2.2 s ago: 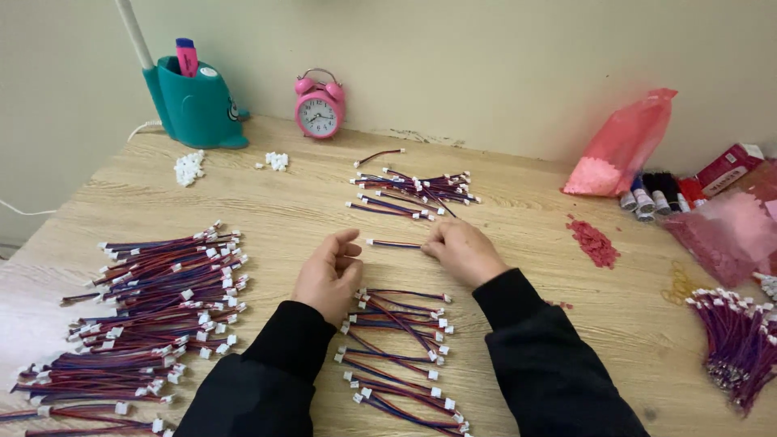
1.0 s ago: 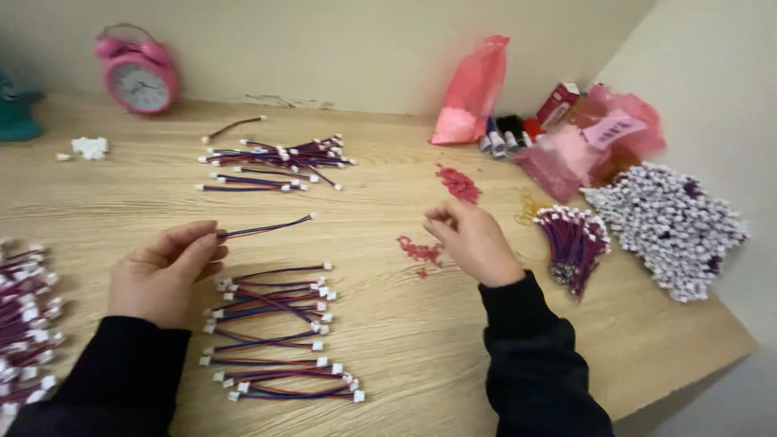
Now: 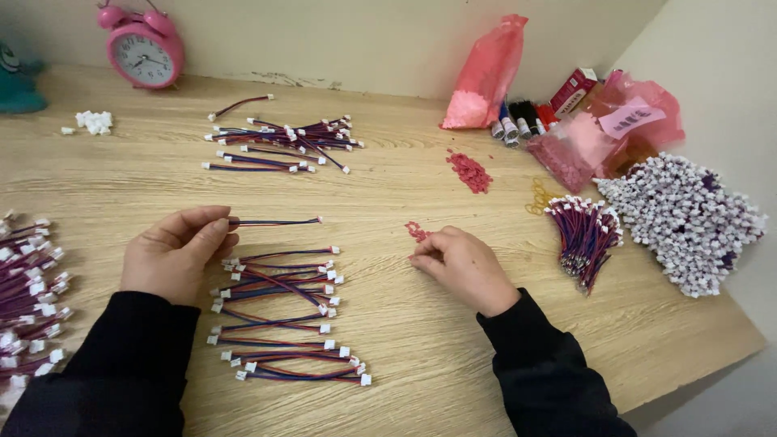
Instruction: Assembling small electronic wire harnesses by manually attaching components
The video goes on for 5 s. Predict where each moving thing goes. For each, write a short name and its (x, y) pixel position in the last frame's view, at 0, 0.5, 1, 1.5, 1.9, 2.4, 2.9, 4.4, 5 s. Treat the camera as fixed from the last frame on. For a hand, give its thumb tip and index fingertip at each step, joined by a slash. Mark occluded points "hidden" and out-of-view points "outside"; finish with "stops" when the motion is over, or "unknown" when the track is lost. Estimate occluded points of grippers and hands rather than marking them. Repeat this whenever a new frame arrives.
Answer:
red and blue wire with white connectors: (274, 222) (276, 223) (275, 226) (274, 227) (275, 226) (275, 223) (224, 218) (231, 222) (237, 220)
right hand: (414, 263)/(418, 260) (406, 259)/(414, 258) (376, 225)/(376, 219) (398, 240)/(395, 234) (397, 244)/(400, 240) (358, 217)/(360, 211) (221, 234)/(215, 213) (218, 225)/(217, 221) (225, 220)/(220, 220)

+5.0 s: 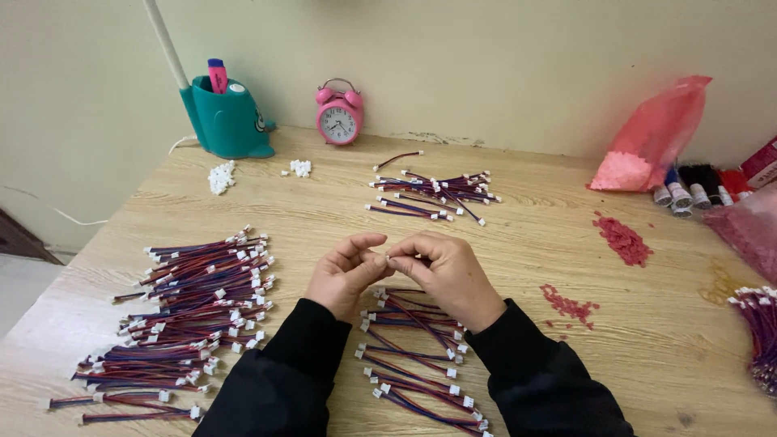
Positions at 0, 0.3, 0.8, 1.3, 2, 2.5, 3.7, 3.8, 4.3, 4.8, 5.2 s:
red and blue wire with white connectors: (398, 259) (400, 260) (419, 279) (420, 291) stops
red and blue wire with white connectors: (467, 210) (467, 210) (467, 210) (462, 201) (436, 229) (424, 262) (422, 260) (423, 261) (423, 264) (420, 264) (415, 266)
left hand: (387, 259)/(382, 238) (385, 259)/(378, 231) (384, 270)/(386, 250) (388, 267)/(393, 256) (373, 248)/(374, 232) (376, 250)/(390, 245) (371, 255)/(377, 248) (370, 256)/(377, 247) (373, 256)/(378, 248) (372, 256)/(376, 246) (378, 251)/(379, 245)
right hand: (390, 257)/(387, 256) (400, 261)/(390, 254) (436, 233)/(428, 222) (472, 216)/(477, 214) (471, 251)/(470, 249) (467, 277)/(464, 277) (604, 296)/(603, 300) (605, 299)/(600, 292) (573, 328)/(575, 326) (573, 322)/(574, 325) (490, 282)/(485, 271)

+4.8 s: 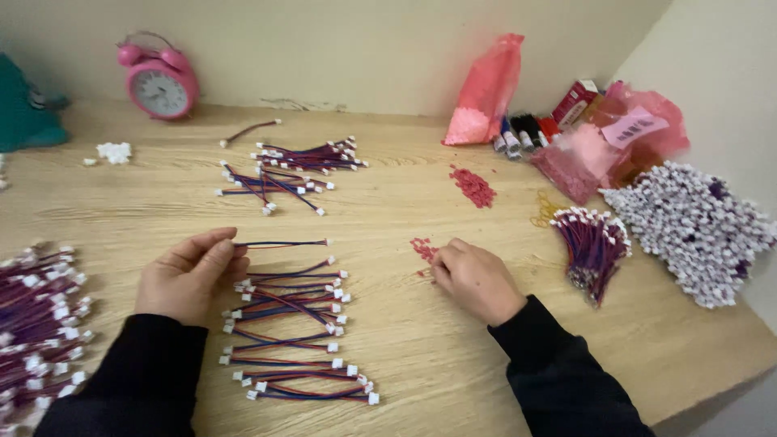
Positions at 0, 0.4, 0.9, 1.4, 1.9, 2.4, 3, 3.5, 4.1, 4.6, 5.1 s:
red and blue wire with white connectors: (282, 244) (279, 247) (230, 236) (236, 244) (232, 244) (239, 246) (272, 245) (275, 281) stops
red and blue wire with white connectors: (263, 187) (263, 187) (263, 187) (263, 187) (263, 187) (263, 187) (263, 187) (258, 181) (283, 191) stops
left hand: (227, 246)/(231, 233) (237, 238)/(239, 231) (226, 239)/(221, 224) (236, 244)/(229, 225) (236, 244)/(229, 224) (242, 245)/(234, 220) (240, 243)/(237, 224) (265, 266)/(272, 242) (239, 244)/(236, 219) (222, 239)/(204, 216) (226, 237)/(207, 215)
right hand: (437, 267)/(439, 269) (353, 247)/(348, 238) (241, 245)/(236, 226) (234, 243)/(225, 240) (231, 248)/(225, 248) (248, 250)/(239, 242) (274, 207)/(267, 200) (254, 208)/(268, 205) (311, 187)/(316, 204) (320, 173)/(316, 189) (330, 188)/(326, 202)

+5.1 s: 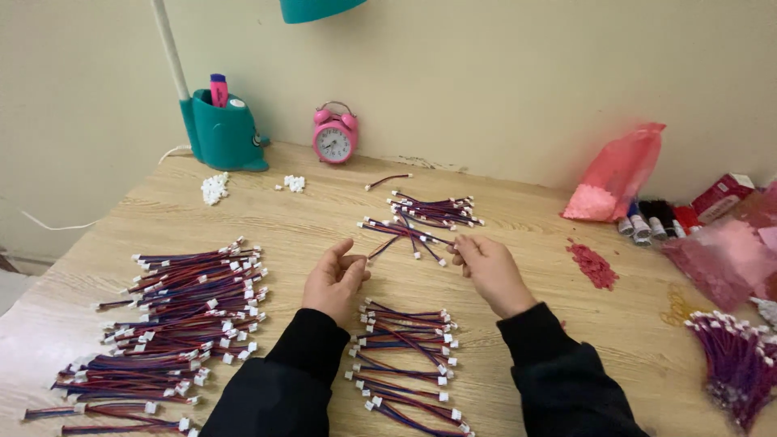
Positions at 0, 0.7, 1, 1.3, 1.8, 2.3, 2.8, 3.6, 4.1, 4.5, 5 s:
red and blue wire with white connectors: (427, 235) (426, 276) (413, 265) (405, 270) (405, 262) (408, 261) (390, 264) (382, 267) (384, 268) (389, 273) (405, 313)
left hand: (363, 263)/(352, 242) (381, 268)/(382, 266) (370, 267)/(377, 261) (365, 260)/(369, 262) (360, 264)/(365, 259) (366, 263)/(368, 258) (368, 265)/(367, 254) (369, 267)/(365, 250) (371, 270)/(366, 248) (379, 272)/(375, 250) (353, 265)/(363, 255)
right hand: (459, 239)/(452, 251) (471, 276)/(463, 287) (517, 271)/(501, 275) (559, 339)/(556, 336) (547, 353)/(552, 355) (481, 318)/(474, 301) (388, 265)/(386, 259) (372, 268)/(371, 265) (383, 270)/(377, 264) (387, 268)/(381, 263) (399, 243)/(416, 251)

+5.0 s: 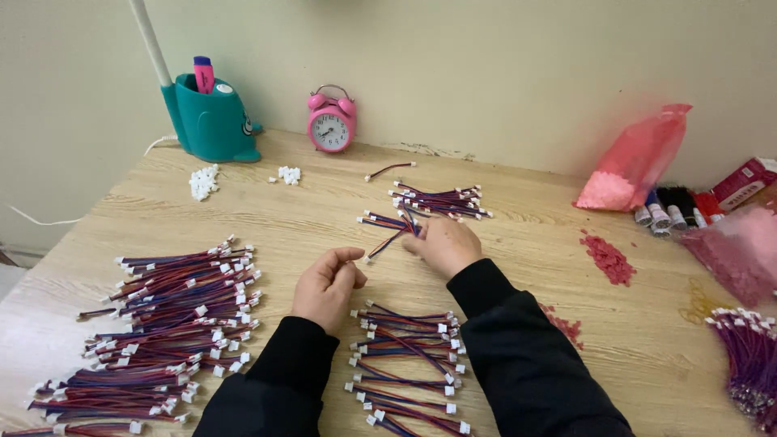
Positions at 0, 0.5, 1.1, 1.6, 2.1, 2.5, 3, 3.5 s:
red and blue wire with white connectors: (410, 226) (412, 241) (409, 286) (394, 284) stops
left hand: (350, 266)/(361, 254) (357, 252)/(356, 239) (383, 277)/(383, 263) (362, 270)/(364, 264) stops
right hand: (400, 241)/(418, 249) (414, 263)/(421, 262) (435, 323)/(436, 320) (522, 321)/(514, 312) (570, 341)/(558, 334) (572, 345)/(565, 339) (579, 352)/(564, 348) (556, 360)/(565, 360)

